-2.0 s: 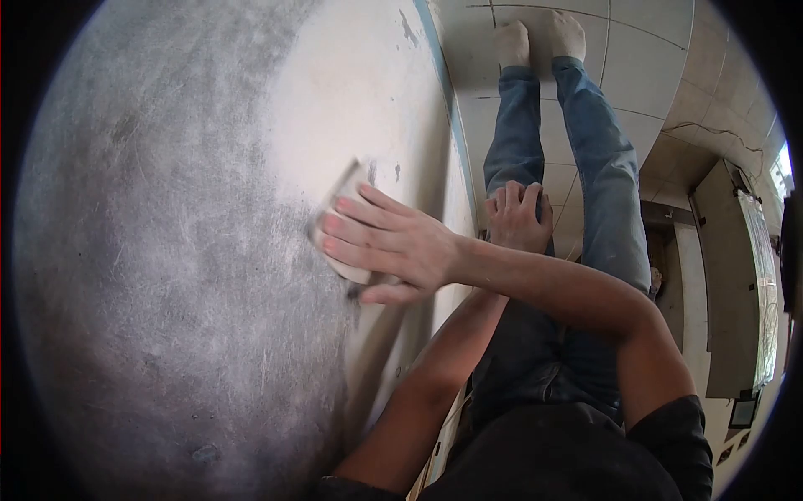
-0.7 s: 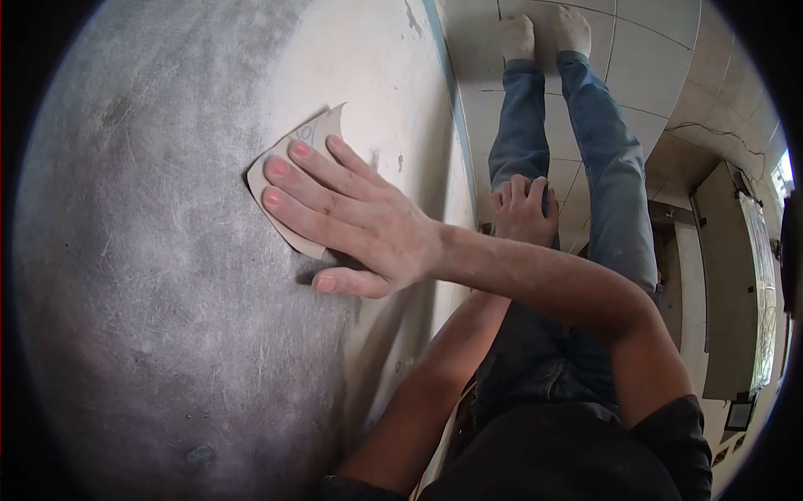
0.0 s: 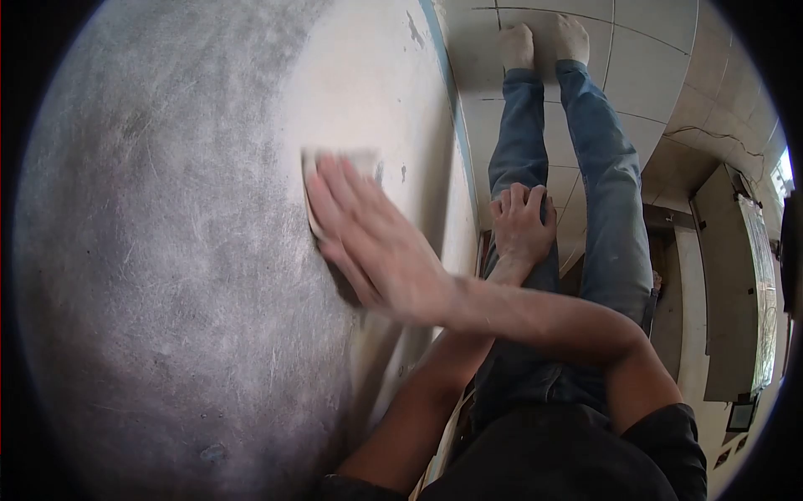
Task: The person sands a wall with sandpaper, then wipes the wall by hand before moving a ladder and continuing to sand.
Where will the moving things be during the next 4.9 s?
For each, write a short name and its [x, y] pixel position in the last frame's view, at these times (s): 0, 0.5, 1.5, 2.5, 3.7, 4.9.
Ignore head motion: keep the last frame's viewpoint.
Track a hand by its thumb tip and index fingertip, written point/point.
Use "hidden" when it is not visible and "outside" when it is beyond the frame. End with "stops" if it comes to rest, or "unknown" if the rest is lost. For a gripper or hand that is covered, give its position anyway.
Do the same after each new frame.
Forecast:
sandpaper sheet: [339, 185] [326, 92] [322, 221] [334, 97] [294, 183] [330, 169]
right hand: [320, 242]/[310, 168] [295, 141]/[315, 64] [297, 276]/[291, 191] [296, 146]/[314, 79] [255, 256]/[255, 159] [315, 230]/[307, 159]

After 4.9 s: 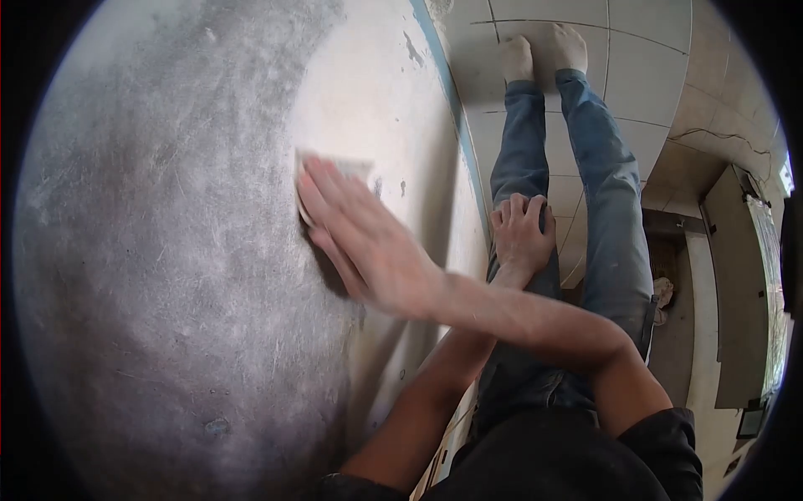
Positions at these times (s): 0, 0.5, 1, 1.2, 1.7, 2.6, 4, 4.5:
sandpaper sheet: [331, 184] [346, 209] [349, 209] [320, 105] [317, 120] [310, 113] [338, 165] [338, 200]
right hand: [319, 237]/[311, 175] [331, 251]/[319, 197] [343, 254]/[323, 206] [304, 146]/[295, 88] [300, 169]/[287, 109] [299, 174]/[286, 112] [334, 216]/[316, 162] [319, 243]/[311, 182]

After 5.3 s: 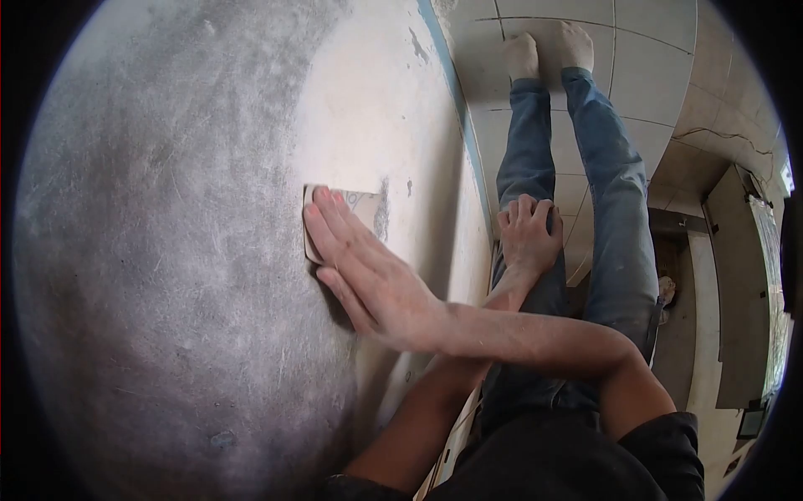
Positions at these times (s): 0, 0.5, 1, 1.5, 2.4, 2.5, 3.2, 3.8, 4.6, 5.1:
sandpaper sheet: [339, 218] [332, 139] [325, 180] [334, 222] [310, 147] [299, 203] [331, 208] [332, 141] [340, 145] [331, 233]
right hand: [317, 264]/[310, 193] [299, 184]/[314, 112] [292, 239]/[299, 166] [303, 285]/[307, 206] [256, 201]/[274, 121] [257, 268]/[259, 179] [299, 257]/[300, 182] [297, 180]/[314, 112] [307, 184]/[323, 119] [311, 294]/[303, 223]

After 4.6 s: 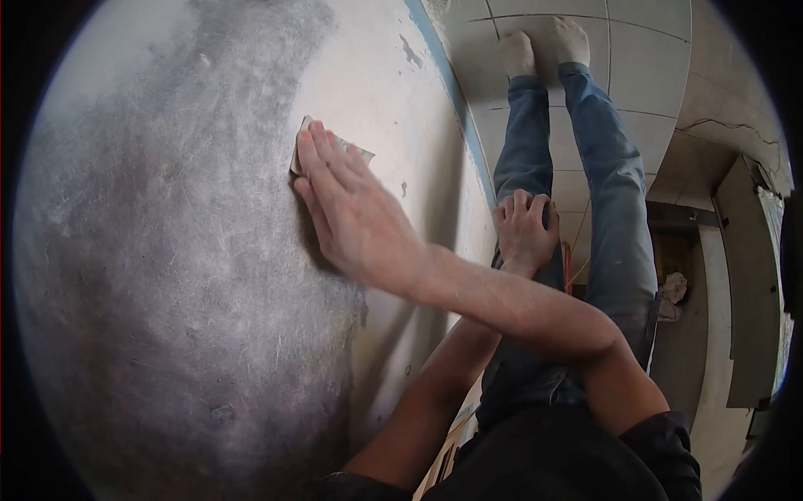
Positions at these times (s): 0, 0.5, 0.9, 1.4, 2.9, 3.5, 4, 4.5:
sandpaper sheet: [329, 153] [322, 232] [325, 217] [279, 138] [275, 170] [268, 122] [310, 175] [343, 218]
right hand: [300, 188]/[313, 129] [304, 286]/[298, 223] [304, 266]/[298, 201] [264, 212]/[251, 132] [280, 229]/[240, 166] [259, 178]/[236, 113] [310, 235]/[292, 165] [328, 263]/[318, 194]

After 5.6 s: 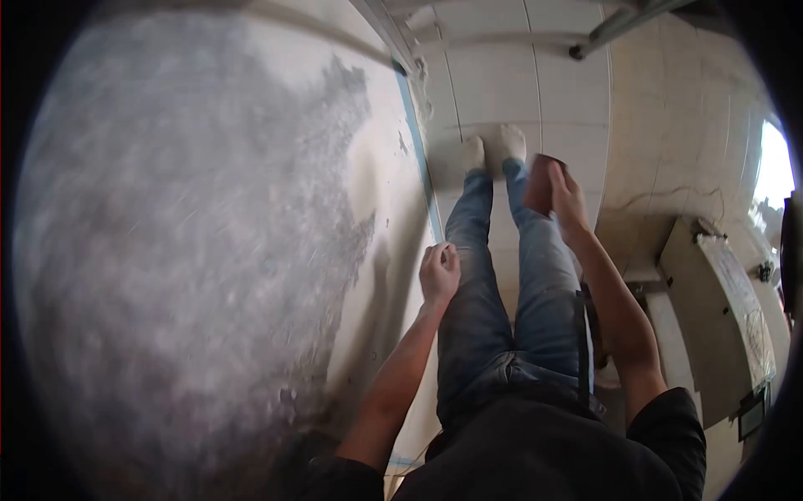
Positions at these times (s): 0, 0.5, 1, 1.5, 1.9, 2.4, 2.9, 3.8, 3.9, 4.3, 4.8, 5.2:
sandpaper sheet: [543, 183] [659, 272] [689, 268] [686, 253] [563, 390] [444, 457] outside hidden outside outside outside outside
left hand: [453, 248]/[449, 246] [416, 286]/[413, 279] [389, 339]/[389, 329] [401, 364]/[400, 348] [409, 445]/[414, 401] [439, 457]/[436, 425] outside outside outside outside outside outside
right hand: [555, 163]/[543, 170] [662, 259]/[658, 279] [695, 265]/[685, 266] [688, 271]/[681, 256] [588, 398]/[588, 381] [479, 472]/[461, 468] outside/[429, 393] unknown

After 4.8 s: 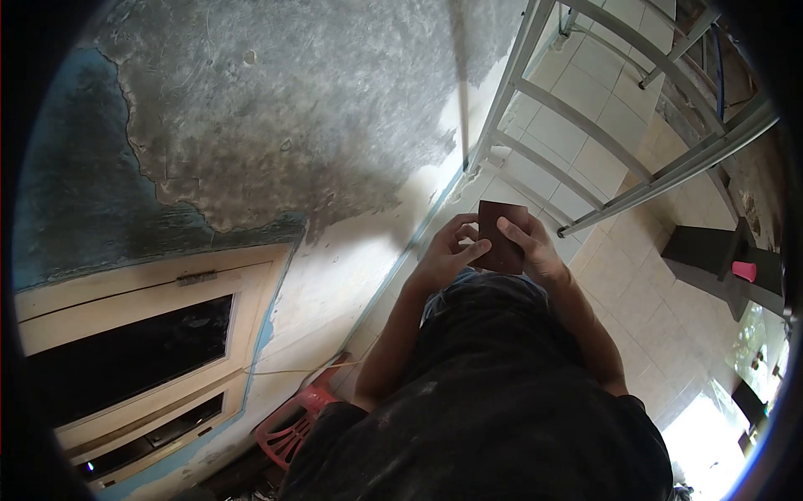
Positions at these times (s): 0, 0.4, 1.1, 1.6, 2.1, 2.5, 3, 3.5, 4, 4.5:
sandpaper sheet: [499, 237] [517, 228] [571, 340] hidden hidden hidden hidden hidden hidden hidden
left hand: [486, 244]/[485, 220] [503, 234]/[499, 207] [401, 344]/[406, 332] [379, 354]/[387, 328] [366, 355]/[372, 331] [363, 358]/[367, 335] [337, 369]/[342, 351] [305, 378]/[308, 365] [378, 364]/[377, 352] [407, 341]/[401, 335]
right hand: [502, 220]/[489, 215] [519, 216]/[513, 206] [560, 357]/[562, 342] [523, 356]/[525, 332] [481, 358]/[488, 344] [472, 367]/[481, 352] [468, 364]/[478, 345] [460, 377]/[472, 362] [537, 356]/[540, 345] [593, 275]/[590, 272]

